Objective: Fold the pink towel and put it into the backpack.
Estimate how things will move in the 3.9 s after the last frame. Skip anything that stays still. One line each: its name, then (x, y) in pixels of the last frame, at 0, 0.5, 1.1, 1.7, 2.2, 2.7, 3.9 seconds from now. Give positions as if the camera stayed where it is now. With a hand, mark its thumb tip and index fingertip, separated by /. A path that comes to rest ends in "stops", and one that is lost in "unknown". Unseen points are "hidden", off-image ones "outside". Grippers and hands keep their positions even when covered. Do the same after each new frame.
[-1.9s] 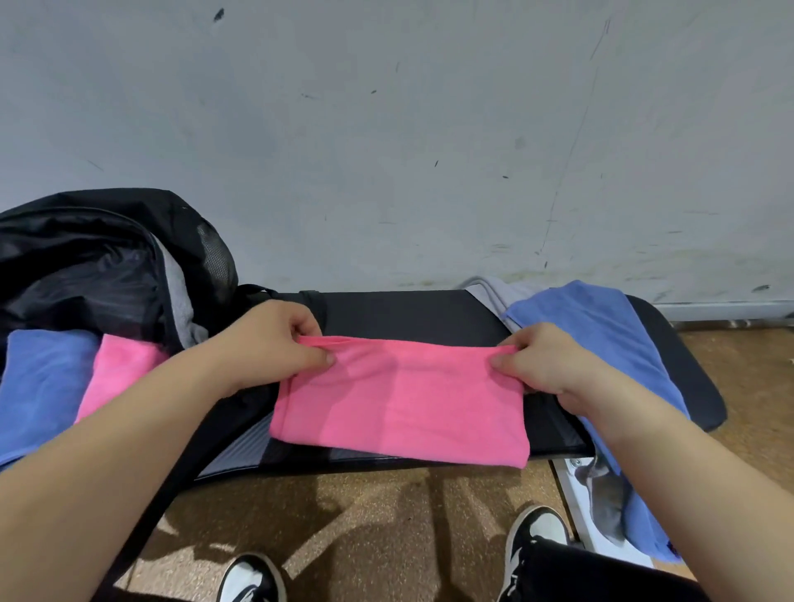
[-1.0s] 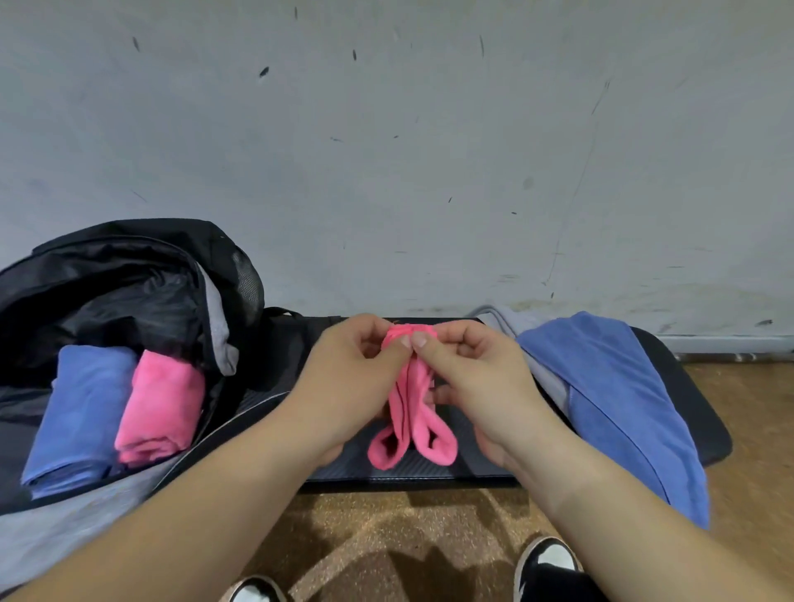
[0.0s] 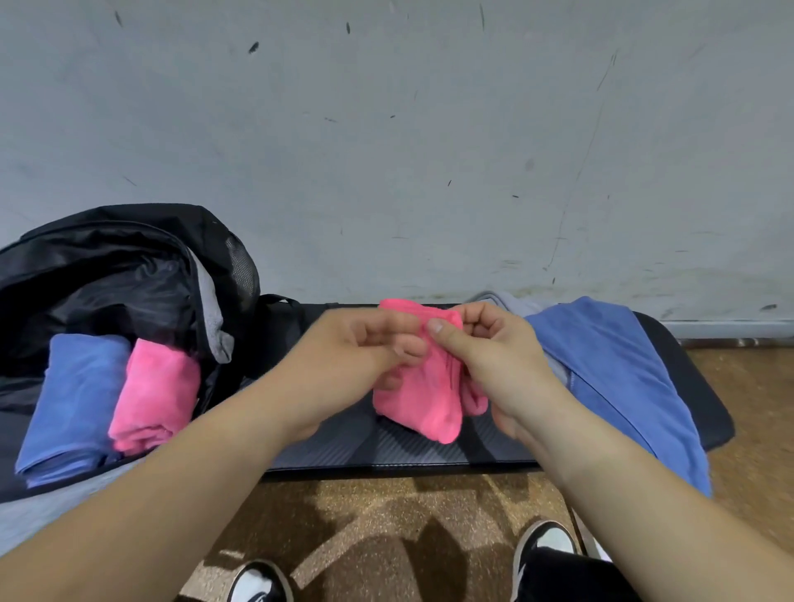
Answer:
pink towel: (426, 372) (413, 357) (390, 381) (405, 370) (389, 340) (374, 336) (333, 366)
left hand: (402, 355)/(430, 332) (400, 331)/(393, 321) (385, 309)/(375, 336) (394, 320)/(417, 335) (382, 295)/(408, 284) (413, 342)/(397, 302) (298, 401)/(343, 371)
right hand: (433, 331)/(439, 327) (456, 306)/(458, 303) (411, 325)/(424, 324) (415, 324)/(410, 312) (407, 352)/(400, 289) (425, 292)/(376, 299) (379, 282)/(370, 308)

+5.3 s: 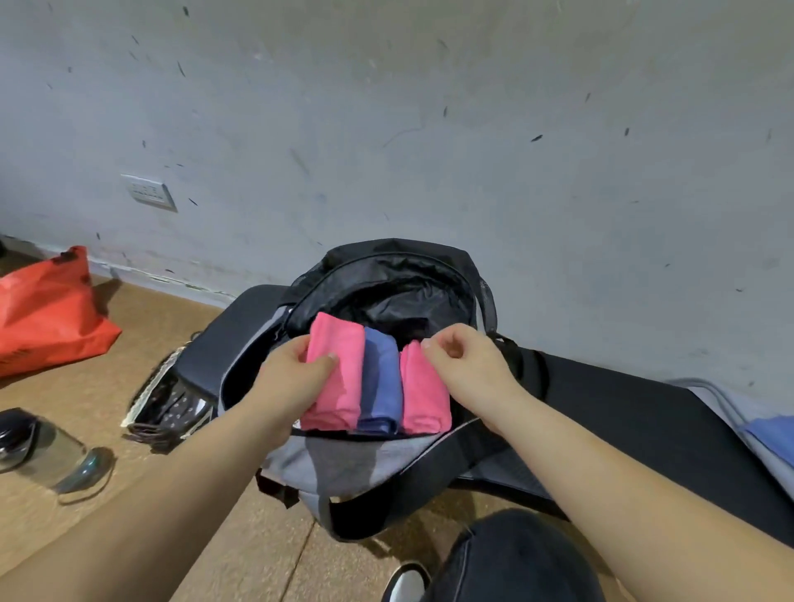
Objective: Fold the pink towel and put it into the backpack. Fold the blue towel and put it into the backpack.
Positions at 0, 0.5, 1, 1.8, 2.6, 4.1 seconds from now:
pink towel: (336, 370) (334, 366) (337, 372) (485, 392) stops
blue towel: (775, 437) (775, 437) (775, 437) (775, 437) outside outside
left hand: (330, 360)/(335, 347) (327, 374)/(320, 350) (342, 373)/(346, 376) (698, 436)/(707, 442) (759, 452)/(757, 426) (693, 428)/(702, 380)
right hand: (426, 341)/(430, 350) (385, 391)/(388, 371) (414, 375)/(413, 367) (720, 440)/(730, 455) outside (690, 401)/(689, 416)

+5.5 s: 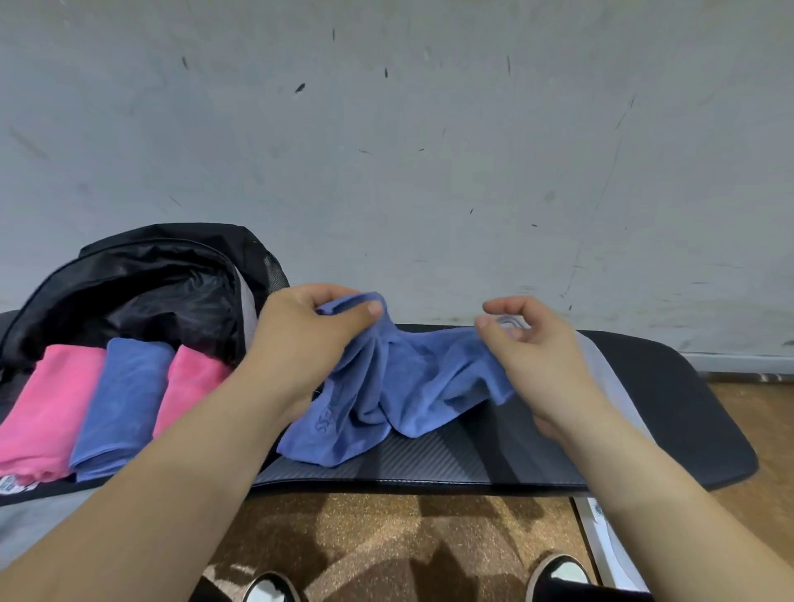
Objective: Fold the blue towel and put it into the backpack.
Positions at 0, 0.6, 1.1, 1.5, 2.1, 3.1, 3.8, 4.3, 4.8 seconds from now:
blue towel: (391, 379) (409, 385) (421, 396) (416, 398) (412, 428) (381, 409) (447, 470) (429, 406) (429, 403)
left hand: (370, 306)/(371, 309) (408, 322)/(421, 327) (423, 332)/(455, 332) (418, 325)/(438, 341) (387, 306)/(400, 329) (302, 270)/(318, 296) (309, 294)/(298, 343) (308, 281)/(297, 319) (316, 281)/(304, 318)
right hand: (481, 319)/(484, 313) (447, 341)/(447, 342) (442, 324)/(450, 346) (444, 324)/(449, 358) (460, 387)/(482, 374) (493, 374)/(501, 383) (579, 321)/(562, 352) (550, 302)/(547, 336) (547, 301)/(540, 340)

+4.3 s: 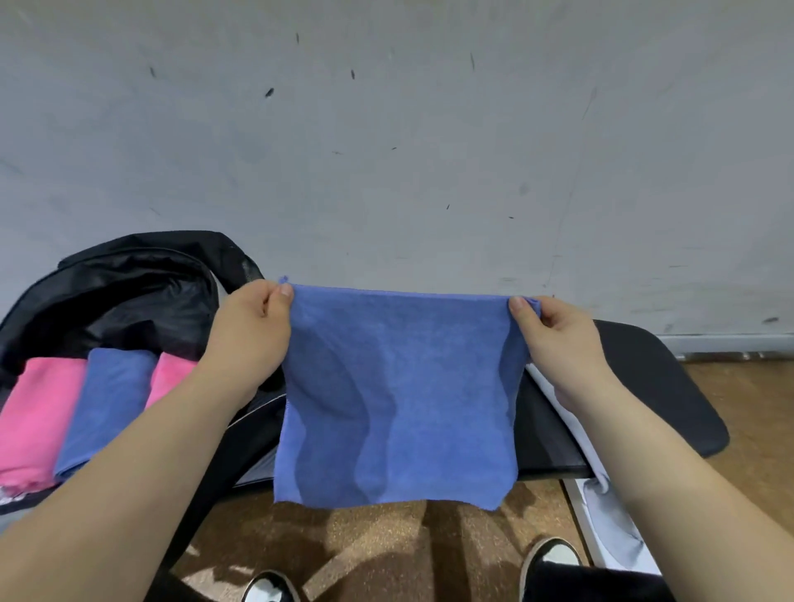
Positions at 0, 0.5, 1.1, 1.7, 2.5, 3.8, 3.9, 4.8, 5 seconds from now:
blue towel: (401, 397) (399, 394) (401, 418) (383, 413) (417, 407) (410, 404) (411, 406) (413, 397) (410, 388)
left hand: (280, 282)/(270, 319) (287, 282)/(277, 318) (400, 313)/(408, 345) (390, 317)/(400, 328) (343, 300)/(365, 314) (356, 429)/(368, 423) (354, 441)/(369, 435) (368, 381)/(369, 363) (360, 381)/(367, 361)
right hand: (515, 291)/(517, 324) (512, 290)/(510, 328) (429, 311)/(423, 361) (435, 313)/(445, 297) (464, 293)/(441, 302) (467, 433)/(456, 422) (465, 446)/(456, 433) (450, 374)/(451, 360) (458, 375)/(451, 360)

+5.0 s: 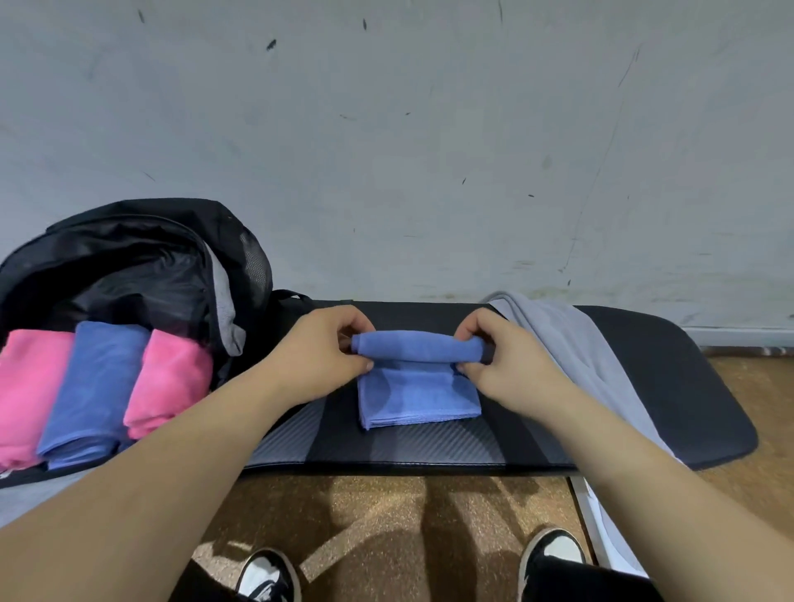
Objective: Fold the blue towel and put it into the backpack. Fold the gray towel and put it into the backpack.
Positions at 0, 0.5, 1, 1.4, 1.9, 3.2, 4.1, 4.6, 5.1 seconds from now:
blue towel: (418, 377) (423, 401) (421, 409) (383, 348) (251, 333) outside stops
gray towel: (586, 360) (586, 360) (586, 360) (586, 360) (586, 360) (586, 360) (582, 377) (518, 425) (424, 408)
left hand: (363, 367)/(372, 345) (389, 405)/(372, 411) (392, 411)/(389, 389) (368, 341)/(374, 323) (185, 362)/(185, 348) outside/(2, 402) (451, 360)/(459, 353) (426, 352)/(432, 358) (399, 400)/(406, 388)
right hand: (469, 365)/(463, 349) (451, 407)/(469, 408) (438, 430)/(425, 383) (386, 375)/(401, 352) (176, 361)/(226, 363) (51, 383)/(61, 393) (577, 353)/(590, 351) (460, 358)/(469, 372) (462, 346)/(476, 357)

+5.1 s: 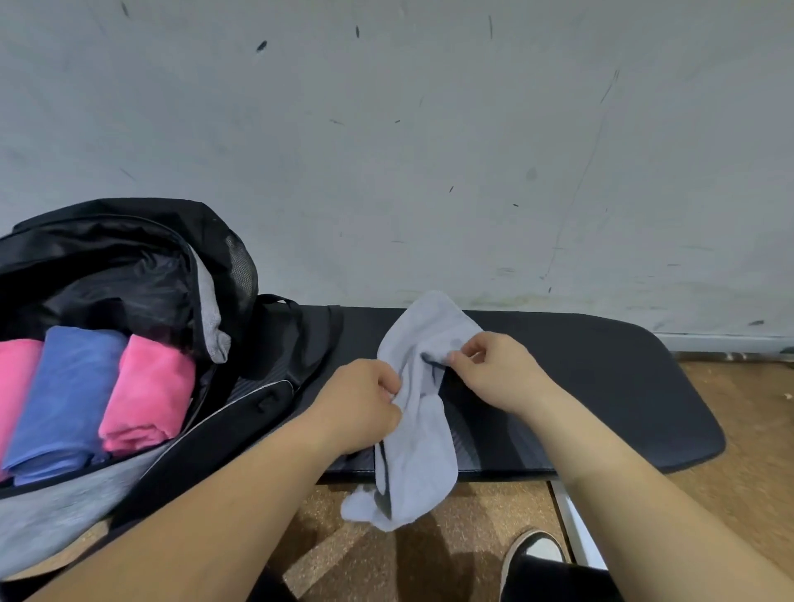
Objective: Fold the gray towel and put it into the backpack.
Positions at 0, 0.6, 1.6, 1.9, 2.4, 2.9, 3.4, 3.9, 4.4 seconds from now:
gray towel: (416, 416) (425, 416) (382, 448) (375, 448) (365, 440) (393, 422) (397, 466) (428, 471) (411, 505)
left hand: (389, 408)/(396, 395) (397, 366)/(398, 349) (335, 373)/(303, 377) (272, 316)/(307, 308) (266, 295)/(266, 303) (316, 295)/(318, 304) (399, 379)/(388, 359) (378, 387)/(372, 400) (401, 391)/(396, 393)
right hand: (451, 353)/(464, 364) (451, 347)/(466, 338) (463, 318)/(499, 342) (518, 340)/(560, 343) (499, 329)/(501, 339) (474, 306)/(482, 319) (416, 306)/(417, 331) (549, 303)/(548, 327) (418, 368)/(428, 386)

